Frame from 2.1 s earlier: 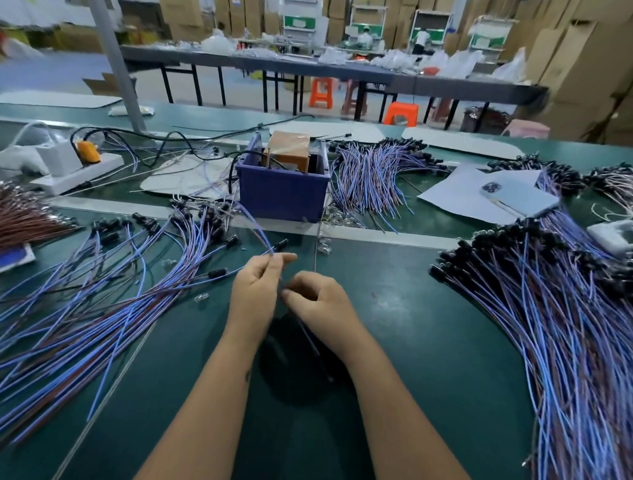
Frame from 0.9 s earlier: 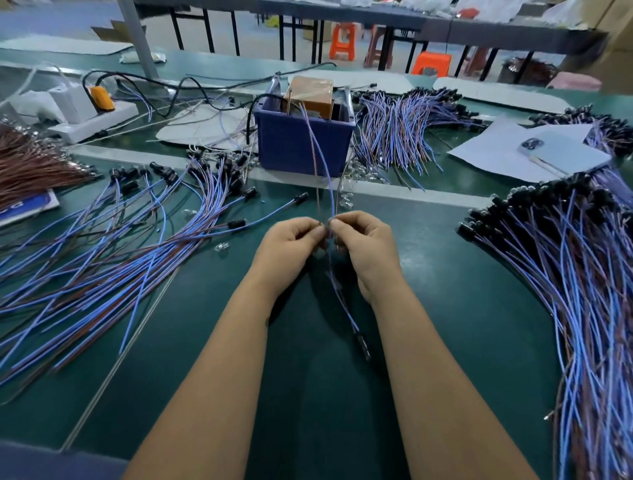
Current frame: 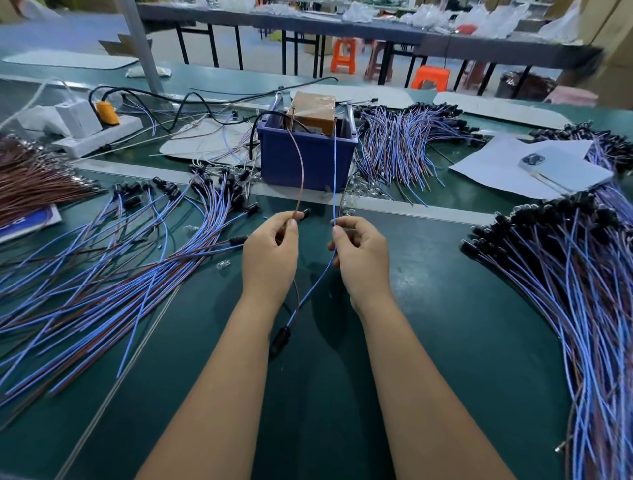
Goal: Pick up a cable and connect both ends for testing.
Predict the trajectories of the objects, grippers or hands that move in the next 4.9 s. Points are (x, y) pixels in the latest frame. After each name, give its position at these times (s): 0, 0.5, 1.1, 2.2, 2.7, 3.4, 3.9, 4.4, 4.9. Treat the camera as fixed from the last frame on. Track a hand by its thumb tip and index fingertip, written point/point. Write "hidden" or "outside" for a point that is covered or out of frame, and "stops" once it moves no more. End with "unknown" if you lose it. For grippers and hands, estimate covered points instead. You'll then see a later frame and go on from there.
blue and brown cable with bulb socket: (326, 238) (326, 237) (324, 239) (333, 237) (624, 320) hidden hidden hidden hidden
blue and brown cable with bulb socket: (213, 251) (213, 251) (213, 251) (213, 251) (213, 251) (213, 251) (302, 236) (339, 244) (316, 244)
left hand: (290, 220)/(305, 216) (293, 221)/(308, 216) (290, 220)/(305, 214) (339, 239)/(343, 239) (570, 357)/outside (280, 264)/(287, 271) (293, 228)/(300, 228) (311, 223)/(327, 217) (320, 239)/(319, 223)
right hand: (336, 228)/(331, 226) (333, 230)/(328, 226) (332, 233)/(324, 227) (390, 217)/(373, 219) (595, 221)/(595, 220) (291, 235)/(273, 212) (306, 239)/(307, 241) (334, 245)/(332, 239) (324, 237)/(325, 245)

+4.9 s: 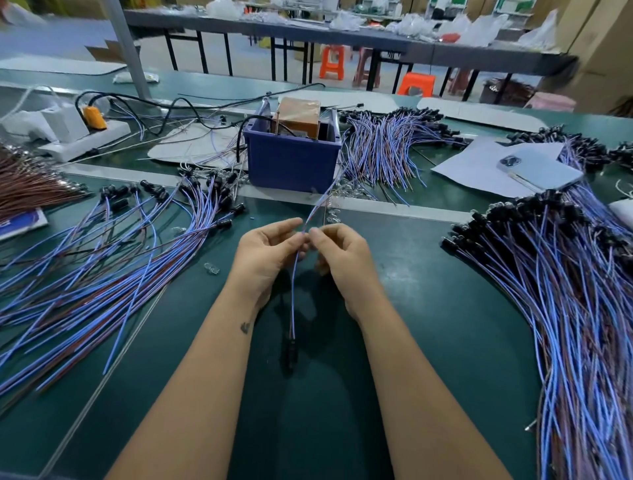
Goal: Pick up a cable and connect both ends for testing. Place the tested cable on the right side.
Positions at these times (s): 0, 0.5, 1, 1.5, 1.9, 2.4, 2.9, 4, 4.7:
blue and brown cable with bulb socket: (302, 242) (312, 245) (321, 240) stops
left hand: (304, 237)/(303, 222) (298, 234)/(304, 236) (276, 233)/(284, 222) (282, 234)/(290, 222) stops
right hand: (308, 235)/(309, 243) (320, 226)/(317, 226) (331, 227)/(326, 229) (327, 230)/(320, 234) (325, 230)/(319, 233) (330, 229)/(323, 232) (328, 227)/(323, 229) stops

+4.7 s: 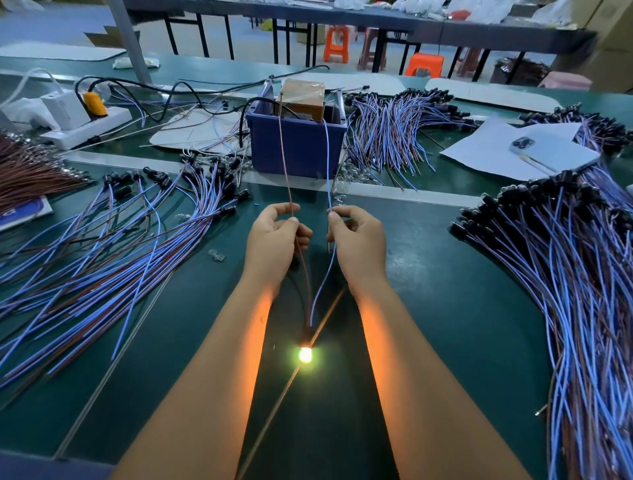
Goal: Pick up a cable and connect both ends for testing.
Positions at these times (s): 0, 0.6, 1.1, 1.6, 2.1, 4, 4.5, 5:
blue and brown cable with bulb socket: (322, 226) (300, 227) (312, 205) (437, 244) outside hidden hidden hidden
blue and brown cable with bulb socket: hidden hidden hidden hidden hidden (331, 221) (305, 225) (307, 227)
left hand: (291, 219)/(299, 207) (293, 208)/(298, 212) (262, 200)/(265, 200) (400, 252)/(404, 249) (482, 318)/(509, 319) (316, 230)/(334, 230) (308, 219)/(315, 212) (294, 213)/(296, 198)
right hand: (333, 213)/(326, 213) (308, 226)/(299, 217) (353, 198)/(333, 196) (474, 189)/(450, 200) (592, 238)/(611, 228) unknown

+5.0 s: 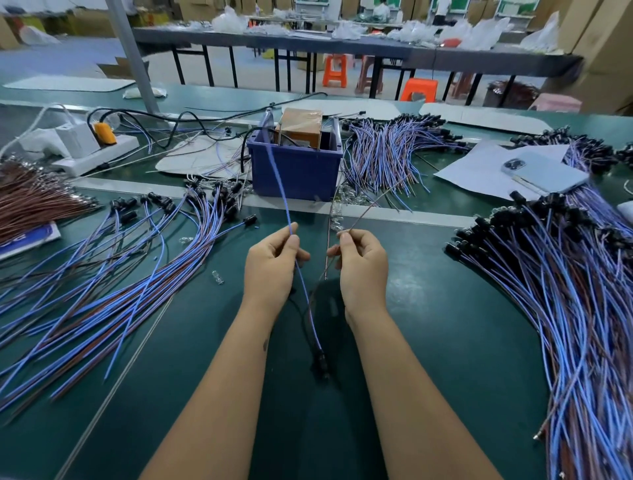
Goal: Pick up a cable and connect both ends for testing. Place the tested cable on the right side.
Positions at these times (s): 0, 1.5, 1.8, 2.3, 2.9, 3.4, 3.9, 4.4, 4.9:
blue and brown cable with bulb socket: (305, 249) (281, 248) (282, 247) (280, 248) (278, 246) (297, 251) (304, 233) (559, 280) (509, 316)
left hand: (292, 236)/(294, 221) (269, 240)/(270, 221) (269, 240)/(272, 221) (267, 238)/(268, 220) (267, 237)/(268, 219) (300, 230)/(310, 228) (279, 225)/(276, 225) (525, 324)/(571, 311) (341, 261)/(349, 237)
right hand: (347, 234)/(338, 233) (348, 230)/(337, 229) (346, 231)/(336, 229) (345, 231)/(335, 229) (346, 230)/(335, 228) (305, 243)/(294, 234) (334, 226)/(313, 225) (544, 217)/(551, 238) (381, 245)/(391, 216)

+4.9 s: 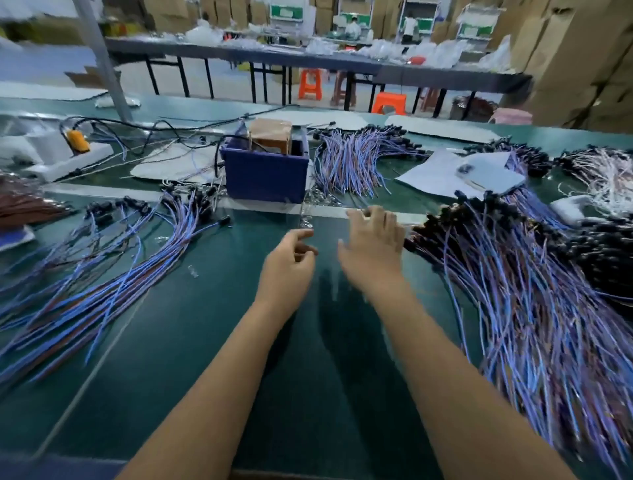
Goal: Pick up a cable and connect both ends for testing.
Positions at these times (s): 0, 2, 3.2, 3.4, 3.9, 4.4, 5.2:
blue and brown cable with bulb socket: (153, 262) (281, 254) (260, 235) (259, 236) (258, 236) (262, 237) (296, 222)
left hand: (307, 253)/(314, 232) (277, 237)/(282, 230) (249, 213)/(252, 210) (250, 212)/(255, 208) (251, 212)/(256, 208) (257, 213)/(259, 210) (265, 208)/(266, 209)
right hand: (343, 238)/(352, 213) (286, 241)/(281, 239) (301, 216)/(297, 210) (300, 215)/(295, 210) (298, 216)/(293, 212) (299, 216)/(294, 210) (299, 233)/(297, 214)

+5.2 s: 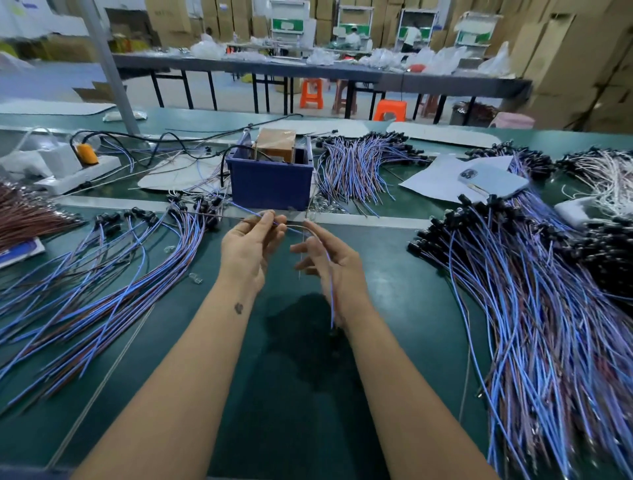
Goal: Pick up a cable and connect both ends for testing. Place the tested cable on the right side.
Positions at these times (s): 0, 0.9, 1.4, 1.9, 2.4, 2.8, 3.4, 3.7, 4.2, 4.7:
blue and brown cable with bulb socket: (302, 230) (566, 324) hidden hidden hidden hidden hidden hidden hidden hidden
blue and brown cable with bulb socket: hidden hidden hidden (154, 259) (270, 235) (310, 254) (277, 272) (280, 266) (305, 253) (315, 238)
left hand: (271, 216)/(271, 217) (448, 322)/(481, 331) (215, 245)/(211, 220) (170, 239)/(172, 247) (247, 242)/(273, 235) (247, 258)/(251, 237) (262, 254)/(261, 253) (268, 250)/(254, 253) (259, 242)/(252, 233) (252, 232)/(255, 226)
right hand: (304, 240)/(302, 221) (541, 272)/(530, 253) (288, 259)/(294, 239) (287, 258)/(285, 250) (308, 230)/(280, 236) (329, 225)/(306, 226) (288, 254)/(285, 250) (285, 254)/(287, 254) (315, 241)/(312, 242) (325, 236)/(321, 223)

